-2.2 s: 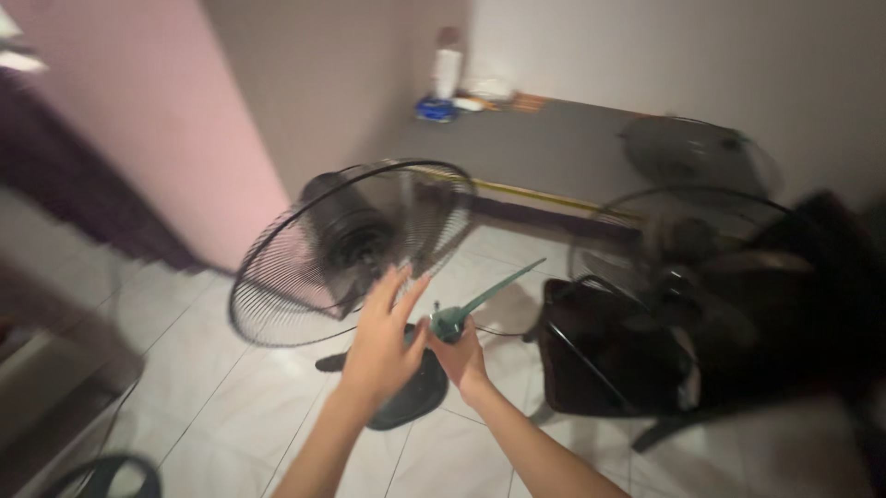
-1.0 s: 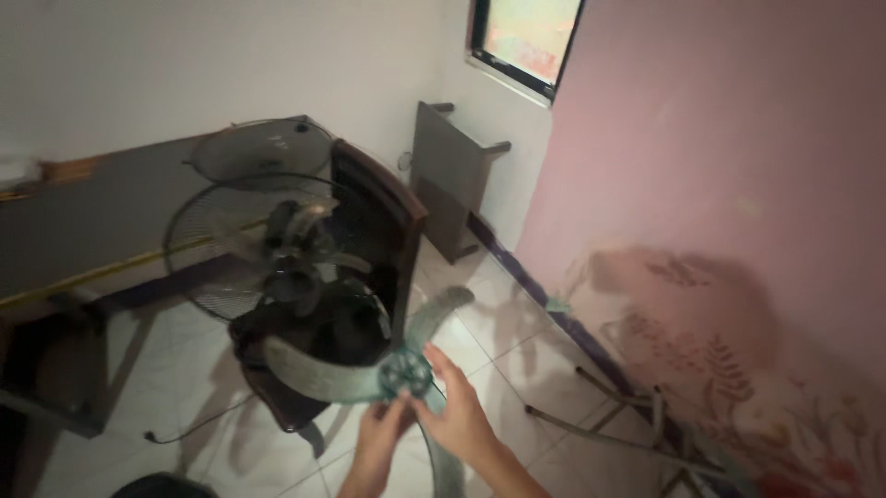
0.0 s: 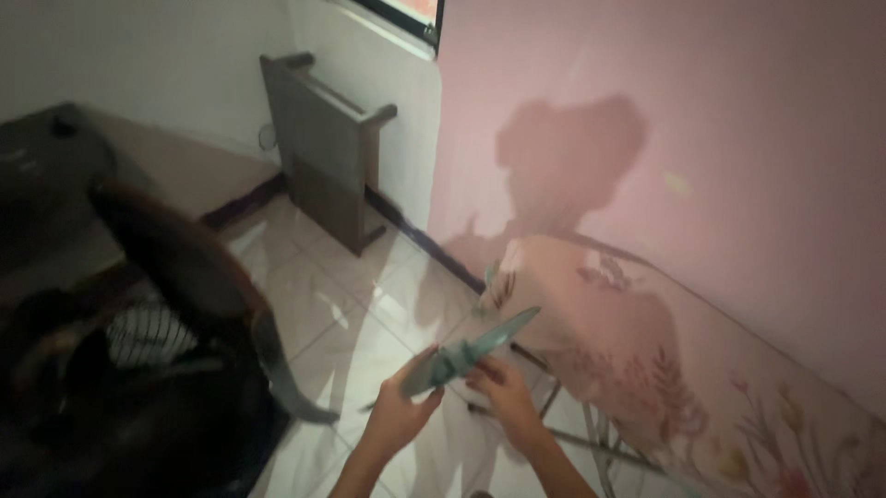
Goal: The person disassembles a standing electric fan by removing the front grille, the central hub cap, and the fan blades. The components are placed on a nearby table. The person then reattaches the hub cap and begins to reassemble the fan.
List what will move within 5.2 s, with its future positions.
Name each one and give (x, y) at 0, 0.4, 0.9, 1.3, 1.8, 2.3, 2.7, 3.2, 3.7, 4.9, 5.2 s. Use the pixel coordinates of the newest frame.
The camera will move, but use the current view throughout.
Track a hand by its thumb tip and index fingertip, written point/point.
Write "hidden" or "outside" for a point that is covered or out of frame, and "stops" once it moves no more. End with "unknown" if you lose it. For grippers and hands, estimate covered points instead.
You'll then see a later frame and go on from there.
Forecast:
green three-bladed fan propeller: (454, 360) (403, 280) (356, 231) (301, 157) (212, 107) (111, 131) (50, 153) (28, 196) (30, 201) outside outside
left hand: (440, 396)/(435, 356) (384, 303)/(401, 267) (321, 255)/(335, 253) (269, 176)/(288, 177) (208, 126)/(213, 134) (107, 138)/(115, 152) (49, 159)/(61, 170) (16, 199)/(23, 210) (15, 206)/(17, 221) (218, 288)/(200, 332) (332, 353)/(285, 387)
right hand: (471, 376)/(465, 361) (425, 286)/(413, 287) (377, 229)/(372, 232) (323, 159)/(319, 160) (230, 100)/(223, 105) (126, 112)/(132, 126) (65, 134)/(67, 144) (48, 186)/(50, 191) (42, 185)/(53, 192) (158, 274)/(160, 306) (263, 340)/(278, 383)

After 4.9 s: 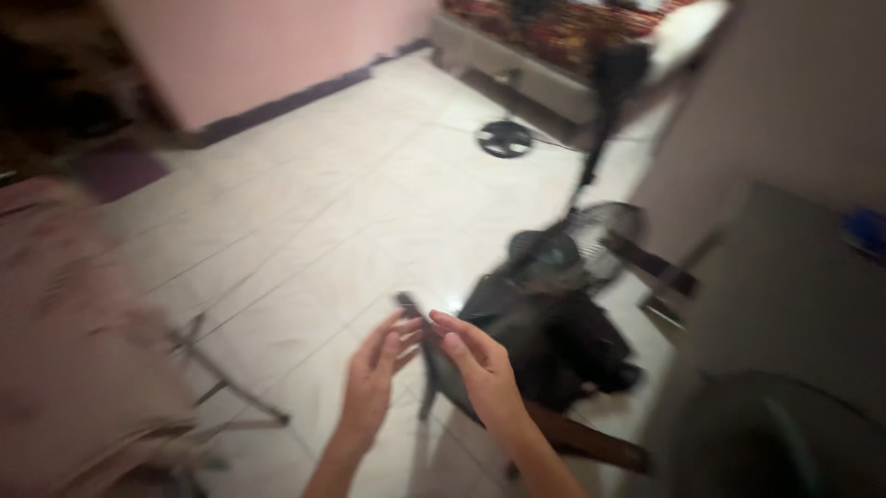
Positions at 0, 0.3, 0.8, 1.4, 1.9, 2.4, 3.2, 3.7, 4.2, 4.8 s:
left hand: (388, 338)/(401, 312) (281, 324)/(337, 309) (334, 300)/(331, 275) (273, 181)/(317, 189) (315, 152)/(352, 161) (352, 57)/(362, 60) (471, 49)/(483, 53) (499, 68)/(515, 74) (514, 75)/(530, 78) (536, 62)/(548, 64)
right hand: (452, 339)/(438, 316) (349, 322)/(340, 306) (336, 263)/(305, 273) (339, 185)/(343, 194) (313, 169)/(324, 155) (417, 91)/(425, 99) (498, 79)/(518, 82) (515, 94)/(538, 101) (538, 105)/(562, 109) (566, 123)/(582, 132)

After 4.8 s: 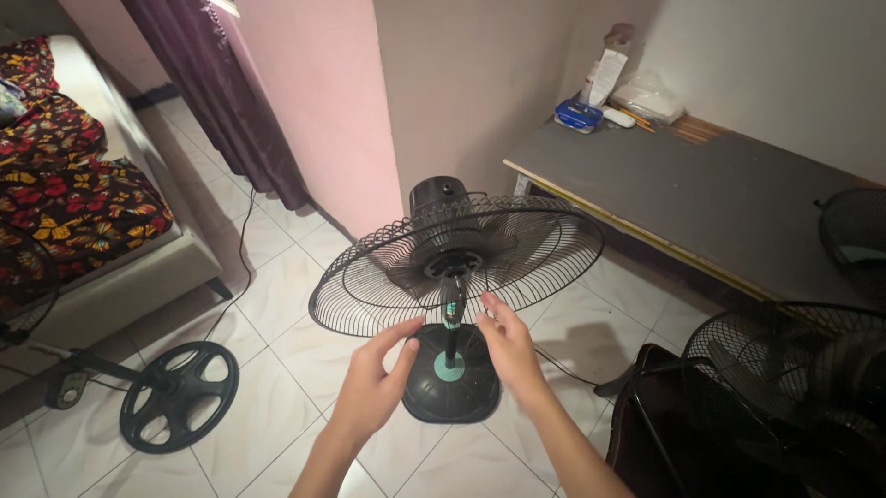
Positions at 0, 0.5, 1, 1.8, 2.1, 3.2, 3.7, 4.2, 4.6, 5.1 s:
left hand: (417, 343)/(421, 320) (416, 251)/(409, 220) (419, 243)/(398, 220) (413, 248)/(391, 223) (416, 245)/(401, 210) (423, 247)/(406, 217) stops
right hand: (482, 317)/(485, 297) (461, 275)/(449, 284) (462, 270)/(449, 276) (458, 275)/(440, 283) (459, 271)/(435, 285) (458, 273)/(451, 279) (446, 278)/(446, 281) (431, 281)/(445, 295) (428, 288)/(458, 279) (467, 280)/(446, 288)

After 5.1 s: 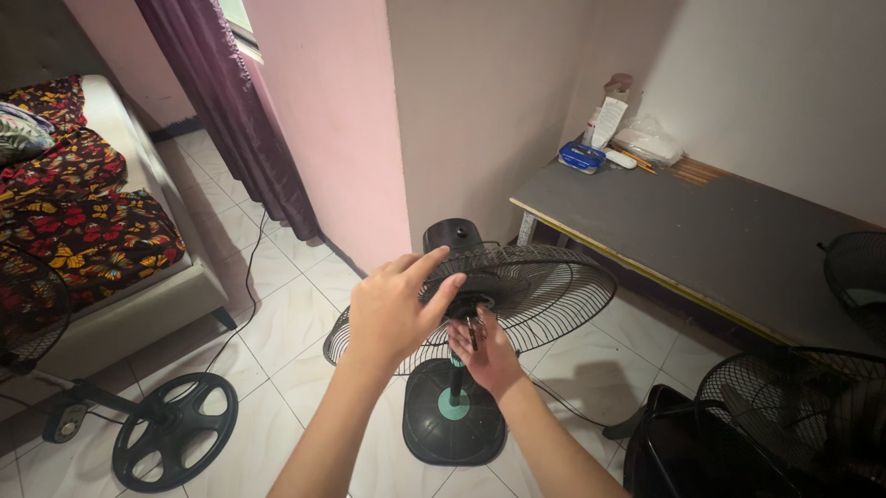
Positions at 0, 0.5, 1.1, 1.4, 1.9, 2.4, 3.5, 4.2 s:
right hand: (484, 309)/(463, 316) (454, 317)/(480, 311) (483, 306)/(464, 313) (463, 310)/(472, 319) (483, 308)/(460, 316) (468, 307)/(468, 307) (468, 302)/(471, 303) (473, 304)/(464, 307)

